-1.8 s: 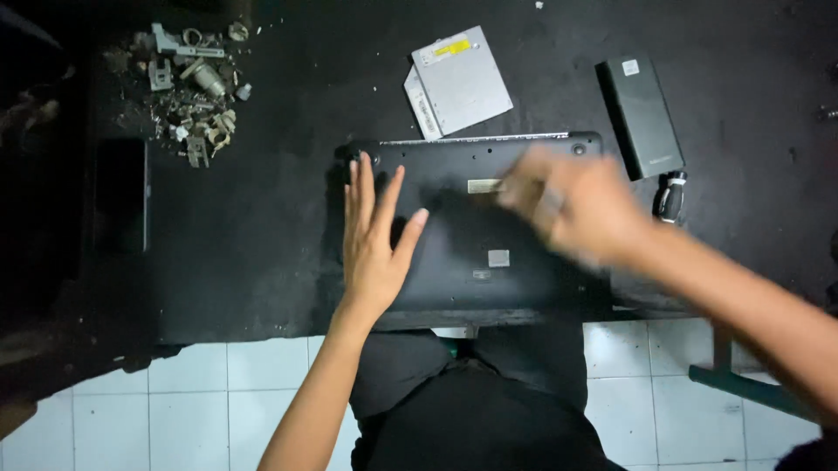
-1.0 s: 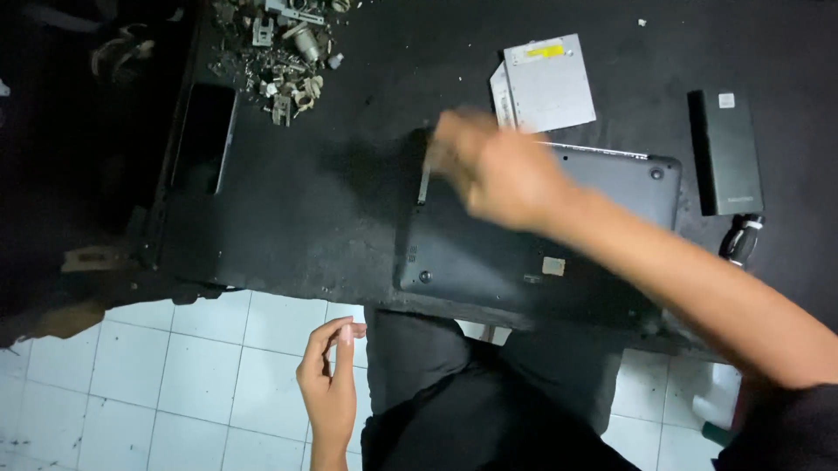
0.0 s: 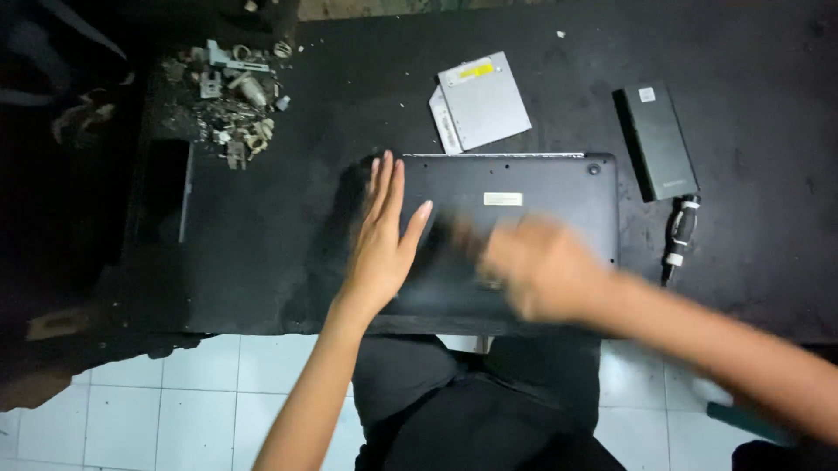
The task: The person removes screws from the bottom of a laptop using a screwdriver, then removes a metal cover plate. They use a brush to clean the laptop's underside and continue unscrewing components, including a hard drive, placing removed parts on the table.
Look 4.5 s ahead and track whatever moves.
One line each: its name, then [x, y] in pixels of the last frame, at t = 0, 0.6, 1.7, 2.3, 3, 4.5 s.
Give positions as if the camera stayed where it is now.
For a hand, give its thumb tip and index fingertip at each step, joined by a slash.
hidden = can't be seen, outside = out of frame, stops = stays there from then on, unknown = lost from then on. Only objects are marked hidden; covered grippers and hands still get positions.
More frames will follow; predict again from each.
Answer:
wooden-handled paintbrush: [474, 245] [559, 270] [607, 349] [387, 223] [669, 167] [738, 198]
left hand: [428, 209]/[400, 163] [441, 210]/[416, 166] [442, 210]/[417, 166] [283, 247]/[289, 227] [455, 207]/[436, 159] [494, 130]/[453, 63]
right hand: [488, 273]/[492, 266] [567, 276]/[553, 254] [613, 381]/[612, 365] [370, 222]/[386, 219] [686, 169]/[685, 170] [718, 205]/[758, 219]

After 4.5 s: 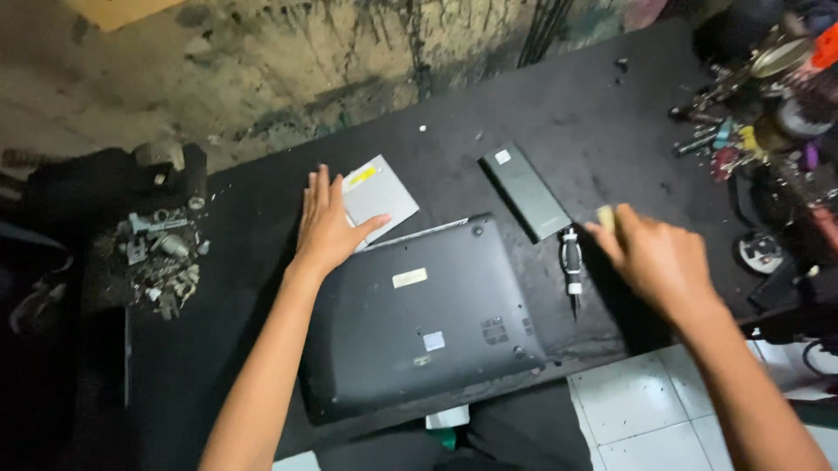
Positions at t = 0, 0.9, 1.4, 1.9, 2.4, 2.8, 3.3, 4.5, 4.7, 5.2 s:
wooden-handled paintbrush: [606, 220] [564, 245] stops
silver optical drive with yellow label: [376, 199] [400, 224] [453, 305] [449, 310] stops
black and white screwdriver: [571, 263] [617, 271] [559, 277] [539, 284] [527, 283] [457, 310] [468, 310] [463, 302] [470, 297] [467, 292]
left hand: [387, 219]/[339, 174] [378, 222]/[372, 205] [457, 315]/[456, 295] [462, 310]/[451, 294] [458, 315]/[450, 299] stops
right hand: [591, 231]/[629, 233] [602, 286]/[585, 291] [505, 299]/[607, 250] [469, 298]/[469, 275] [480, 296]/[564, 254] [438, 331]/[456, 304] [461, 331]/[462, 302] [450, 318]/[454, 291] [454, 309]/[461, 283] [454, 307]/[458, 281]

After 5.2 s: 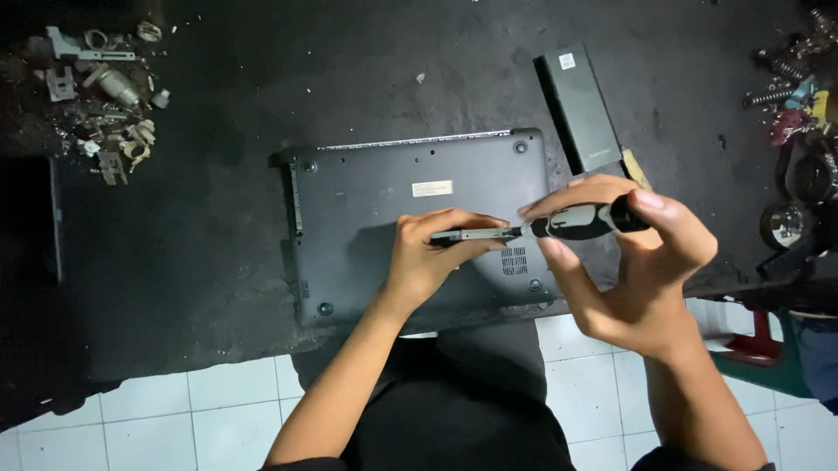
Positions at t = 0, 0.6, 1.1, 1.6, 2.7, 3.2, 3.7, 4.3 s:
silver optical drive with yellow label: [484, 234] [484, 232] [503, 232] stops
black and white screwdriver: [580, 221] [577, 225] [634, 109] [536, 70] [506, 111] [514, 108] [617, 122] [616, 126]
small metal bracket: hidden hidden [517, 185] [463, 98] [473, 110] stops
right hand: [547, 236]/[628, 206] [528, 242]/[630, 214] [573, 139]/[706, 44] [501, 79]/[568, 49] [523, 124]/[498, 107] [529, 123]/[509, 94] [635, 150]/[607, 100] [644, 155]/[589, 93]

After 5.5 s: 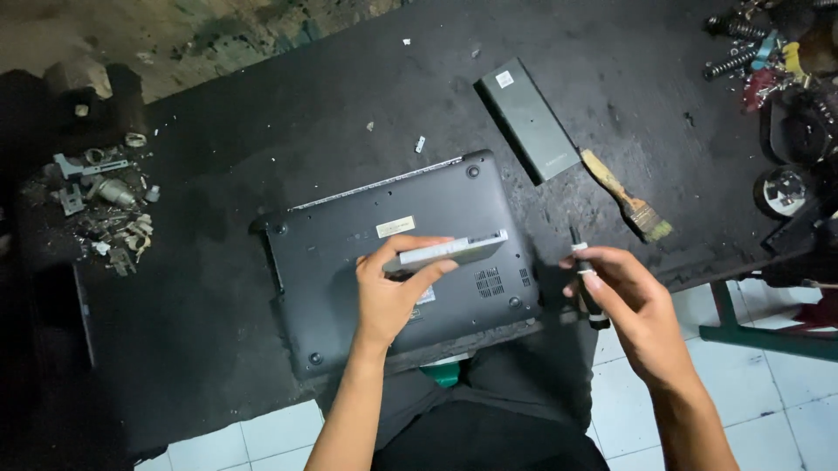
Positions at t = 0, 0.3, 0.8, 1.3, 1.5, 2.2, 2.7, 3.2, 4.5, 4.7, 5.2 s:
silver optical drive with yellow label: [445, 251] [445, 241] [440, 287] [460, 296] [460, 299] [469, 296] [521, 271] [501, 283] [527, 314] [512, 313] [493, 323]
black and white screwdriver: [588, 283] [595, 298] [643, 317] [625, 337] [616, 339] [586, 322] [626, 290] [600, 300] [630, 315] [600, 310] [586, 330]
left hand: [457, 261]/[439, 248] [446, 253]/[423, 237] [456, 308]/[423, 309] [440, 313]/[422, 282] [438, 316]/[417, 276] [465, 304]/[447, 270] [483, 378]/[455, 274] [497, 335]/[508, 331] [448, 361]/[442, 342] [446, 346]/[447, 332] [471, 356]/[462, 329]
right hand: [589, 274]/[573, 250] [607, 315]/[597, 262] [626, 330]/[611, 288] [601, 337]/[604, 315] [595, 342]/[593, 326] [535, 331]/[562, 315] [600, 283]/[612, 269] [577, 307]/[574, 277] [560, 314]/[618, 307] [539, 315]/[586, 303] [525, 325]/[569, 331]

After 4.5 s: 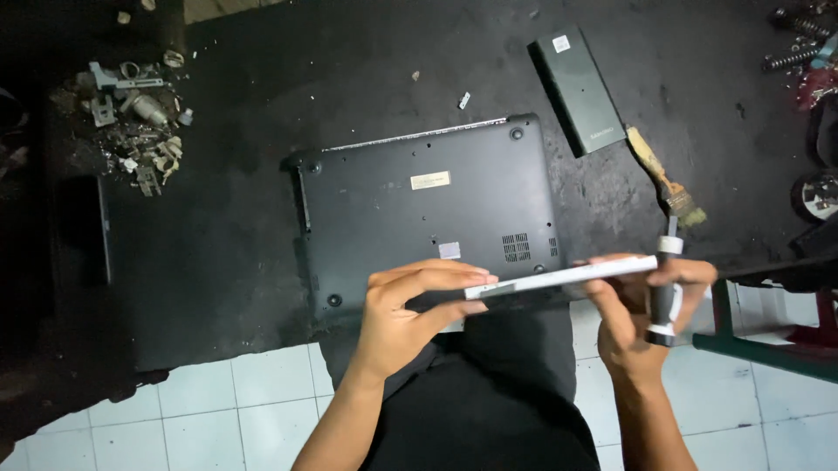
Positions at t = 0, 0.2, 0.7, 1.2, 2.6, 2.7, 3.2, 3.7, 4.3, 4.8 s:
silver optical drive with yellow label: [557, 277] [543, 274] [525, 281] [468, 250] [474, 224] stops
black and white screwdriver: [665, 287] [637, 277] [624, 292] [625, 254] [540, 154] [540, 153] [537, 152] [521, 161] stops
left hand: [483, 305]/[481, 284] [487, 288]/[490, 273] [511, 299]/[507, 270] [434, 227]/[438, 206] [482, 206]/[479, 167] stops
right hand: [591, 281]/[655, 278] [571, 278]/[624, 269] [559, 283]/[607, 291] [601, 247]/[602, 233] [517, 164]/[584, 129] [515, 163]/[583, 129] [513, 164]/[577, 128] [498, 169]/[544, 139] [501, 163]/[554, 135] [498, 164]/[553, 133]

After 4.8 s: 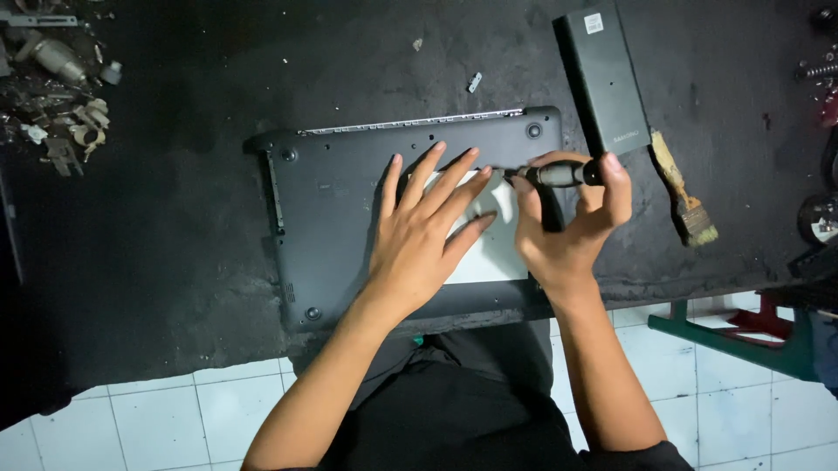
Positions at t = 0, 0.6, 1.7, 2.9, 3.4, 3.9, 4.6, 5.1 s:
black and white screwdriver: [559, 173] [557, 175] [557, 175] [601, 201] [750, 151] [673, 139] [654, 138] [653, 141]
right hand: [521, 175]/[606, 155] [520, 170]/[602, 156] [522, 175]/[600, 156] [556, 185]/[683, 161] [703, 145]/[721, 129] [670, 176]/[695, 109] [656, 191]/[641, 112] [655, 191]/[642, 118]

